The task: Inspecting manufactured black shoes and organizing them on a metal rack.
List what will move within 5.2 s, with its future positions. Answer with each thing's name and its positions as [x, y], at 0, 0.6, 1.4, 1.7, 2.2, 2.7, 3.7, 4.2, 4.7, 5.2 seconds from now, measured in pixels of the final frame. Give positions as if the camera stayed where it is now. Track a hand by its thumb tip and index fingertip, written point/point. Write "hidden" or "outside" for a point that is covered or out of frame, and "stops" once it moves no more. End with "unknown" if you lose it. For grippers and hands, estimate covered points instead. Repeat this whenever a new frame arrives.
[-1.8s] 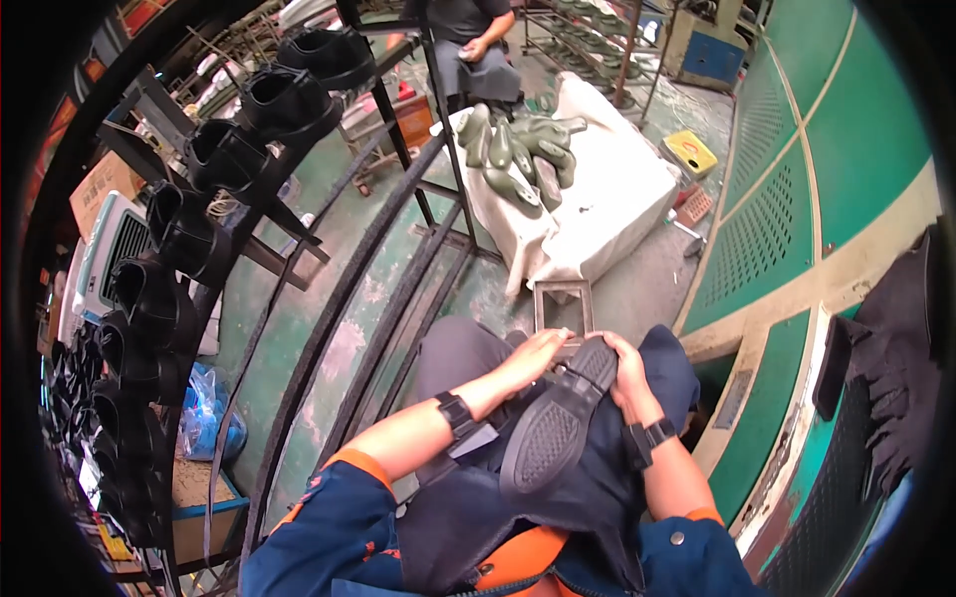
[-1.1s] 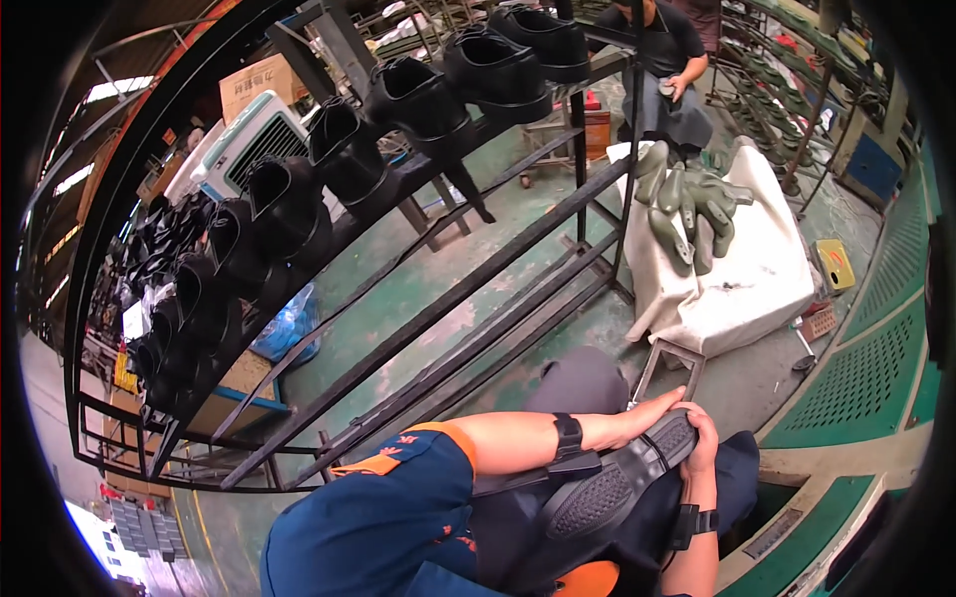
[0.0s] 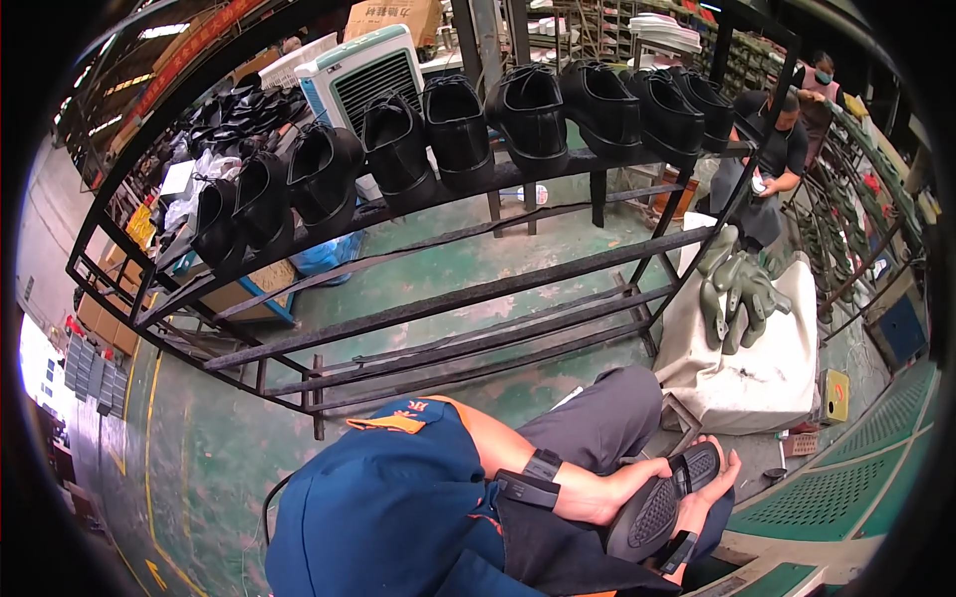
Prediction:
black leather shoe: [665, 500] [649, 456] [604, 356] [664, 445] [663, 323] [142, 249] hidden hidden hidden hidden
left hand: [673, 474]/[674, 496] [619, 462]/[669, 426] [559, 405]/[591, 362] [619, 439]/[693, 406] [594, 405]/[607, 313] [162, 264]/[142, 257] [265, 328]/[258, 320] [598, 307]/[611, 300] [651, 370]/[654, 365] [654, 362]/[659, 356]
right hand: [736, 449]/[711, 436] [697, 478]/[681, 468] [717, 399]/[695, 388] [714, 432]/[681, 404] [738, 464]/[758, 393] [776, 442]/[771, 409] [754, 433]/[747, 413] unknown

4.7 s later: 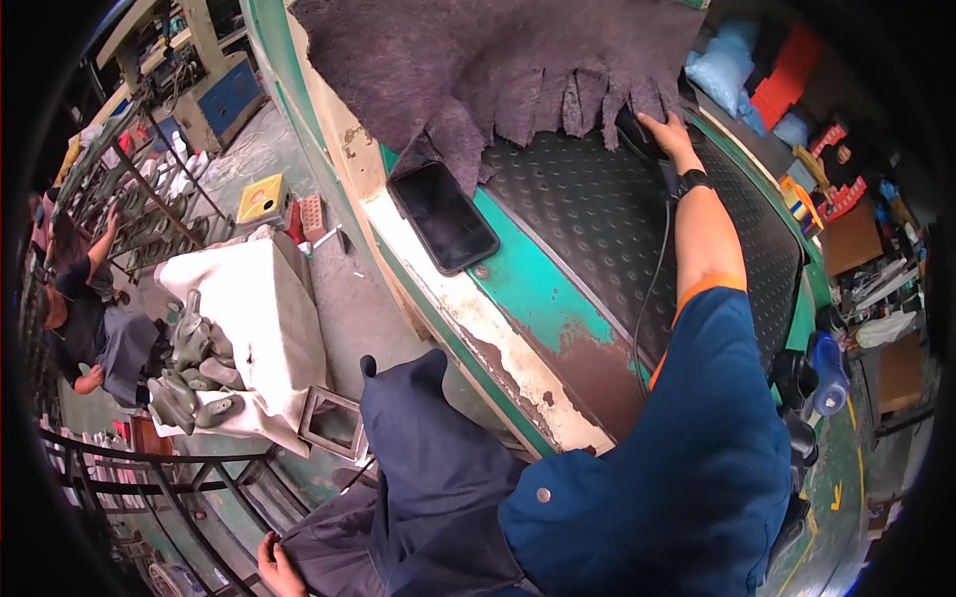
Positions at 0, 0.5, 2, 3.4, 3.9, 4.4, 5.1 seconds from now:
black leather shoe: [639, 137] [642, 154] [367, 539] [340, 539] [336, 552] [369, 552] outside
left hand: [276, 543]/[272, 534] [270, 532]/[265, 522] [369, 545]/[360, 496] [296, 551]/[302, 514] [281, 587]/[291, 547] [356, 595]/[339, 551] outside
right hand: [641, 115]/[672, 114] [637, 123]/[661, 117] [320, 413]/[319, 419] [298, 414]/[298, 441] [300, 408]/[297, 432] [318, 453]/[320, 465] [223, 477]/[225, 488]

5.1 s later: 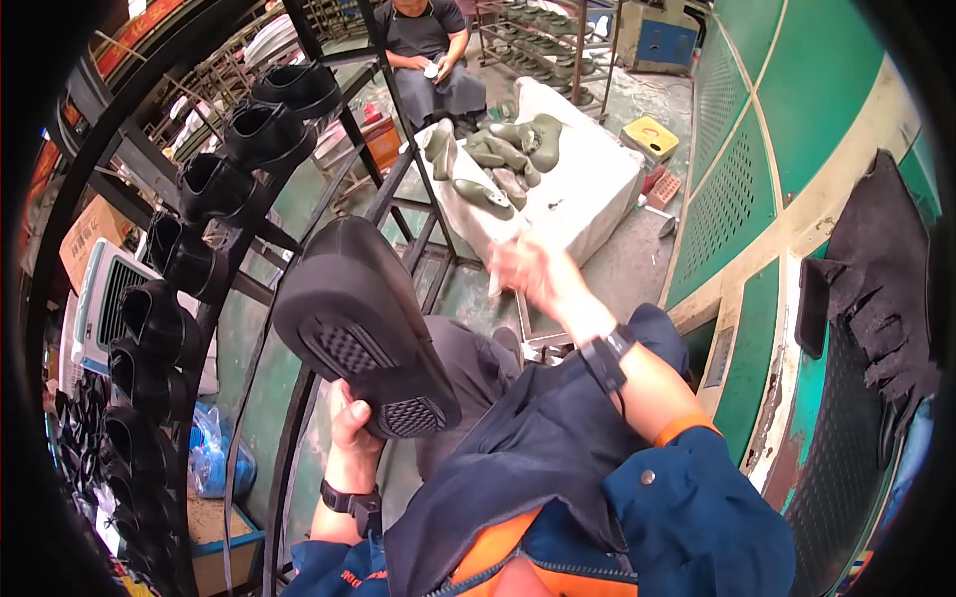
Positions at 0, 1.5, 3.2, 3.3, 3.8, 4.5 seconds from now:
black leather shoe: [363, 328] [448, 306] [364, 166] stops
black leather shoe: hidden hidden [899, 427] [899, 427] [894, 422] [886, 408]
left hand: [357, 404]/[358, 337] [492, 394]/[464, 363] [467, 314]/[476, 294] [466, 308]/[473, 290] [462, 287]/[465, 278] [484, 296]/[480, 286]
right hand: [528, 232]/[502, 236] [551, 289]/[528, 286] [779, 258]/[761, 248] [865, 313]/[856, 306] [903, 416]/[906, 426] [898, 381]/[904, 395]

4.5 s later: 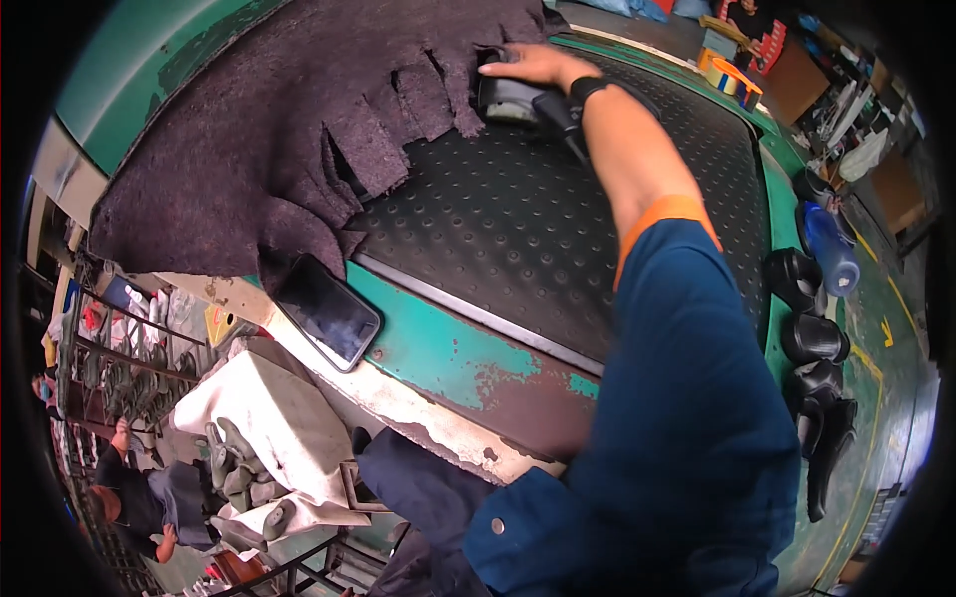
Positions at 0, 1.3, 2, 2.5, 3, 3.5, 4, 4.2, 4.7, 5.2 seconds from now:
black leather shoe: [515, 93] outside [428, 587] [429, 596] [397, 592] outside outside outside outside outside
green shoe last: hidden [153, 461] hidden hidden hidden hidden hidden hidden [209, 551] hidden
left hand: [355, 591]/[349, 585] outside/[288, 584] [396, 578]/[391, 560] [357, 562]/[364, 550] outside/[346, 581] outside outside/[413, 595] outside outside outside

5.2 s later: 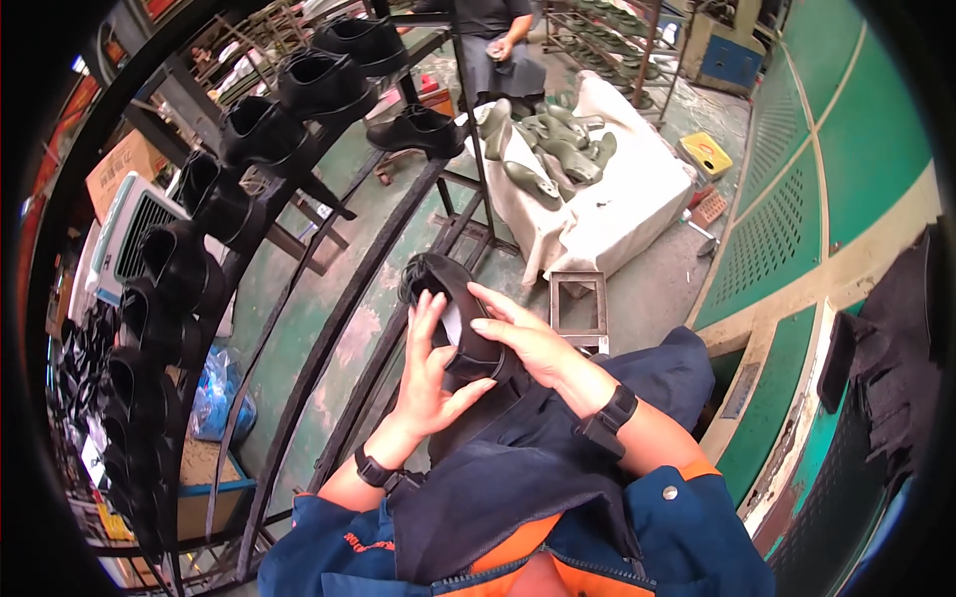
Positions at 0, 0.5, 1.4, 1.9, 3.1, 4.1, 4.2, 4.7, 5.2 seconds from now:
black leather shoe: [456, 318] [371, 200] [376, 191] [365, 192] stops
T-shaped metal hook tool: hidden hidden [548, 343] [555, 348] [538, 226] [587, 256] [581, 292] [561, 341] [556, 349]
left hand: [493, 380]/[462, 343] [392, 228]/[385, 200] [412, 215]/[374, 190] [397, 224]/[350, 199] [395, 246]/[382, 252] [397, 240]/[381, 248] stops
right hand: [476, 319]/[470, 287] [549, 309]/[538, 301] [558, 350]/[563, 346] [575, 343]/[579, 340] [546, 279]/[540, 293] [648, 266]/[648, 263] [627, 287]/[626, 286] [582, 333]/[587, 337] [571, 363]/[573, 362]

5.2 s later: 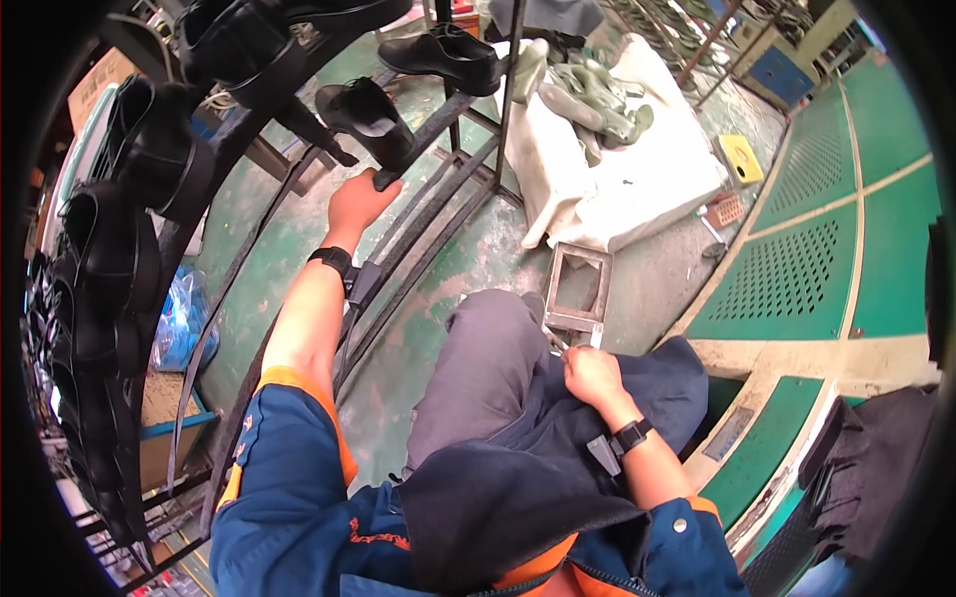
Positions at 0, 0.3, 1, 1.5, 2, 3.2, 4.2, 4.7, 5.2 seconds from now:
black leather shoe: hidden hidden hidden hidden [828, 493] [829, 455] [690, 476] [565, 414] [560, 409]
left hand: [400, 184]/[376, 181] [385, 170]/[346, 145] [389, 163]/[378, 138] [379, 215]/[358, 218] [364, 192]/[343, 195] [518, 265]/[518, 259] [664, 505]/[704, 401] [564, 395]/[557, 367] [616, 313]/[620, 325]
right hand: [571, 363]/[572, 360] [578, 347]/[576, 345] [579, 335]/[581, 334] [580, 334]/[581, 333] [694, 345]/[694, 311] [852, 444]/[856, 447] [810, 481]/[808, 436] [644, 345]/[623, 344] [620, 333]/[601, 322]

